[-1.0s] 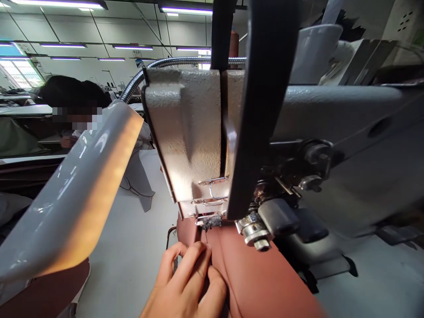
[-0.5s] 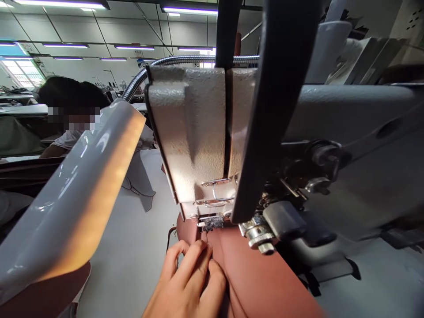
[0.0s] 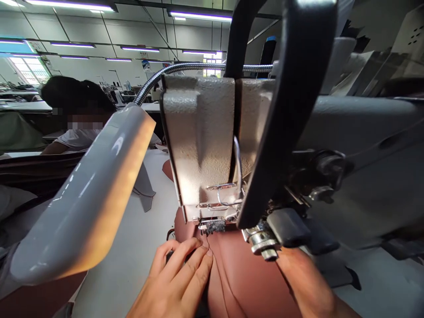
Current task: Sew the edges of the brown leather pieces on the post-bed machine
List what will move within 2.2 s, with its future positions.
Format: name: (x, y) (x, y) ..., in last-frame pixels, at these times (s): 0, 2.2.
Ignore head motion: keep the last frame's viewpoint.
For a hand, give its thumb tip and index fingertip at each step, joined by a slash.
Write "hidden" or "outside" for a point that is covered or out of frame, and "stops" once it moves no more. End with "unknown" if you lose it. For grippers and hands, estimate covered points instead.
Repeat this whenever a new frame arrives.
brown leather pieces: (242, 274) (222, 270)
left hand: (212, 307)/(216, 260) (194, 283)/(209, 260)
right hand: (257, 232)/(223, 265) (231, 264)/(234, 251)

